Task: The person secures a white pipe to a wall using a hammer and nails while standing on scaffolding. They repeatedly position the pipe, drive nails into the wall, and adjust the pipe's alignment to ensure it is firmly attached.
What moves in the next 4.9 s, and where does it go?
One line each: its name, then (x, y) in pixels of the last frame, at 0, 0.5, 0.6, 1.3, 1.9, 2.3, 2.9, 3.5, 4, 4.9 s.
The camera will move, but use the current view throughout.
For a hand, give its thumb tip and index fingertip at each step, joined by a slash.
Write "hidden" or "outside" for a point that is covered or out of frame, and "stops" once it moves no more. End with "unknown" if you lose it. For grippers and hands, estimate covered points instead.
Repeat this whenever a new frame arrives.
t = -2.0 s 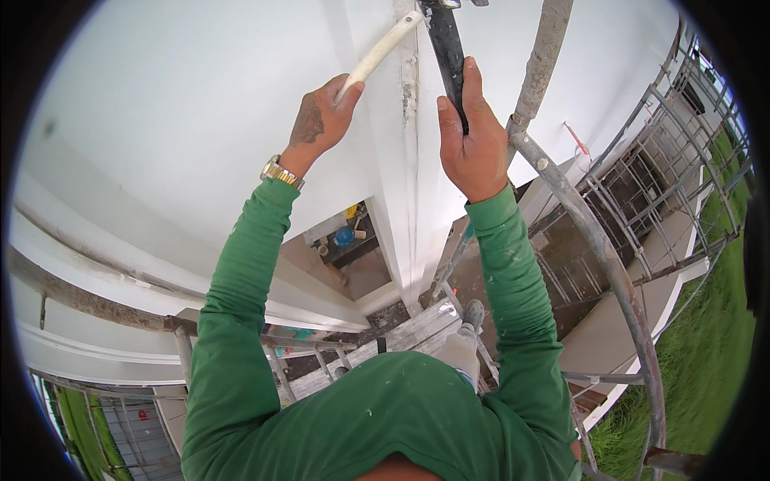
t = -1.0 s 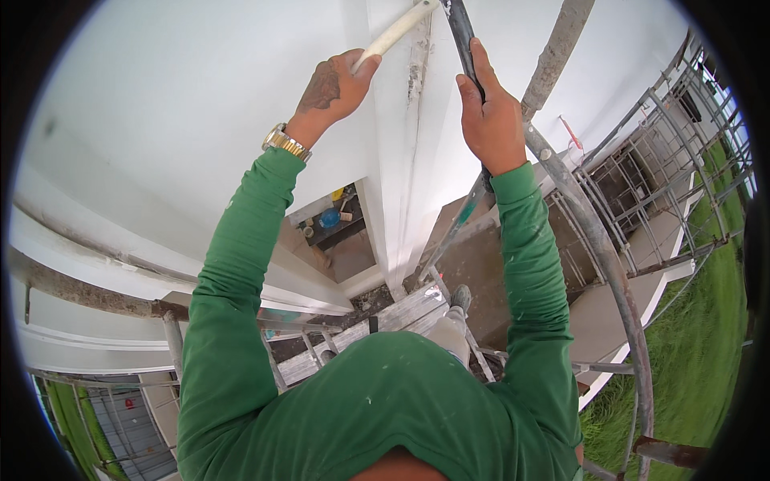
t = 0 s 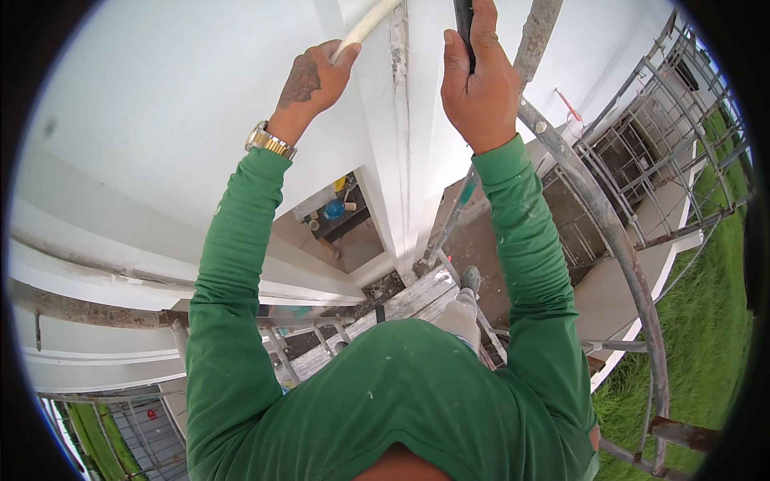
white pipe with a nail through its tip: (343, 48) (333, 54) (324, 51) (314, 27) (314, 46) (318, 59) (328, 61) (319, 53) (320, 60) (331, 27)
black claw hammer: (466, 30) (471, 54) (471, 59) (472, 61) (462, 53) (450, 51) (450, 58) (448, 65) (470, 58) (475, 35)
left hand: (357, 46)/(344, 64) (349, 49)/(337, 66) (344, 44)/(330, 58) (330, 30)/(325, 22) (331, 43)/(315, 48) (336, 54)/(317, 55) (344, 57)/(330, 61) (337, 56)/(321, 49) (337, 58)/(320, 58) (348, 23)/(334, 33)
right hand: (446, 40)/outside (456, 76)/(481, 36) (451, 77)/(483, 36) (442, 76)/(477, 45) (447, 68)/(474, 29) (438, 68)/(463, 27) (438, 79)/(460, 42) (443, 80)/(462, 43) (458, 75)/(484, 40) (459, 52)/(488, 15)

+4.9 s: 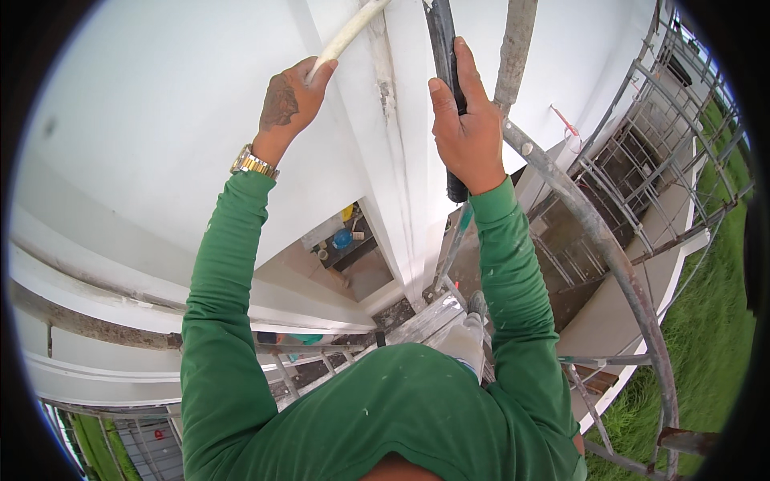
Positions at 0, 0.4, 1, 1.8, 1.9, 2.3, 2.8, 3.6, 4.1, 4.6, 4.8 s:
white pipe with a nail through its tip: (319, 67) (323, 75) (321, 80) (324, 90) (312, 69) (316, 71) (321, 72) (356, 99) (352, 184) (346, 292) (352, 306)
black claw hammer: (448, 66) (427, 52) (449, 48) (461, 83) (466, 72) (417, 56) (438, 54) (459, 76) (594, 175) (586, 168) (579, 164)
left hand: (334, 63)/(323, 72) (338, 68)/(326, 75) (339, 74)/(327, 79) (340, 66)/(341, 86) (333, 57)/(325, 75) (335, 60)/(323, 77) (340, 62)/(328, 79) (375, 52)/(376, 81) (386, 178)/(371, 187) (358, 289)/(352, 292) (363, 303)/(354, 297)
right hand: (434, 86)/(460, 44) (423, 70)/(431, 23) (430, 79)/(459, 37) (448, 99)/(469, 66) (454, 90)/(479, 52) (416, 78)/(434, 31) (425, 63)/(443, 25) (449, 88)/(466, 52) (583, 152)/(587, 155) (575, 158)/(584, 168) (566, 161)/(581, 165)

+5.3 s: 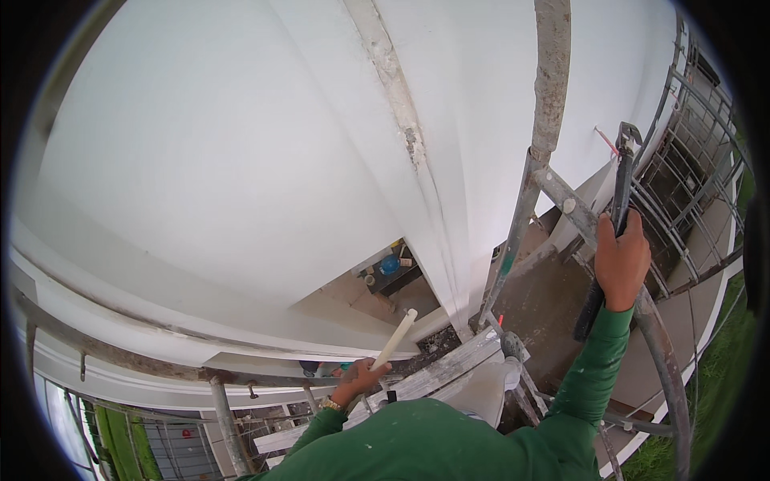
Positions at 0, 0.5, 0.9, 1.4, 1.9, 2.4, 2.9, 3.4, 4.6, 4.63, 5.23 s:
white pipe with a nail through its tip: (378, 364) (370, 362) (388, 363) (357, 261) (297, 129) (308, 125) (314, 138) (298, 115) (310, 117) (309, 118) (315, 117)
black claw hammer: (620, 216) (627, 221) (631, 218) (567, 249) (467, 215) (442, 77) (447, 67) (489, 60) (435, 67) (432, 59) (454, 61)
left hand: (390, 365)/(380, 369) (379, 365)/(372, 367) (397, 363)/(391, 367) (364, 259)/(360, 247) (313, 120)/(309, 133) (320, 121)/(312, 134) (326, 130)/(318, 142) (311, 106)/(306, 117) (317, 111)/(307, 117) (317, 112)/(307, 117) (323, 115)/(311, 113)
right hand: (609, 217)/(623, 216) (613, 213)/(628, 214) (612, 214)/(629, 213) (539, 253)/(549, 243) (441, 234)/(434, 207) (439, 70)/(452, 26) (443, 54)/outside (474, 62)/(500, 3) (425, 65)/(432, 4) (426, 61)/outside (427, 92)/(451, 31)

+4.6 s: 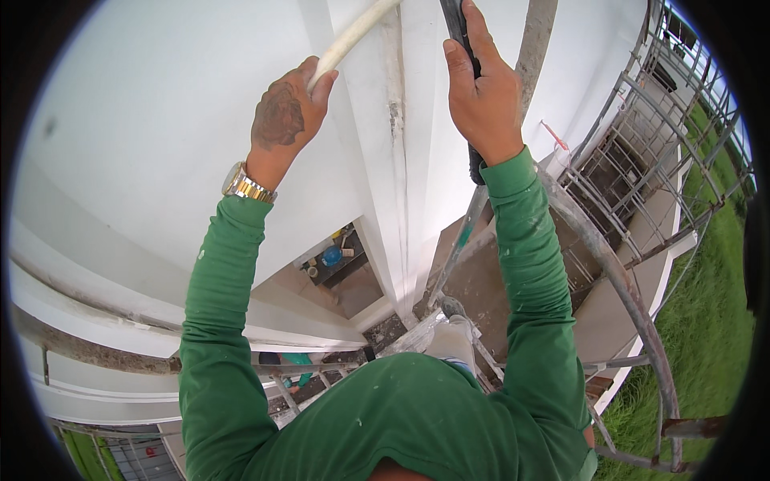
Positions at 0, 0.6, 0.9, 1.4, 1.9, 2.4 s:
white pipe with a nail through its tip: (318, 78) (322, 79) (319, 80) (322, 78) (323, 78) (307, 52)
black claw hammer: (463, 42) (475, 47) (488, 44) (453, 54) (466, 65) (500, 56)
left hand: (329, 73)/(314, 79) (333, 77)/(316, 76) (330, 76)/(314, 79) (336, 73)/(320, 84) (341, 73)/(323, 90) (331, 45)/(305, 65)
right hand: (459, 43)/(476, 2) (449, 65)/(479, 26) (465, 59)/(509, 18) (439, 64)/(458, 24) (461, 59)/(483, 21) (493, 49)/(518, 8)

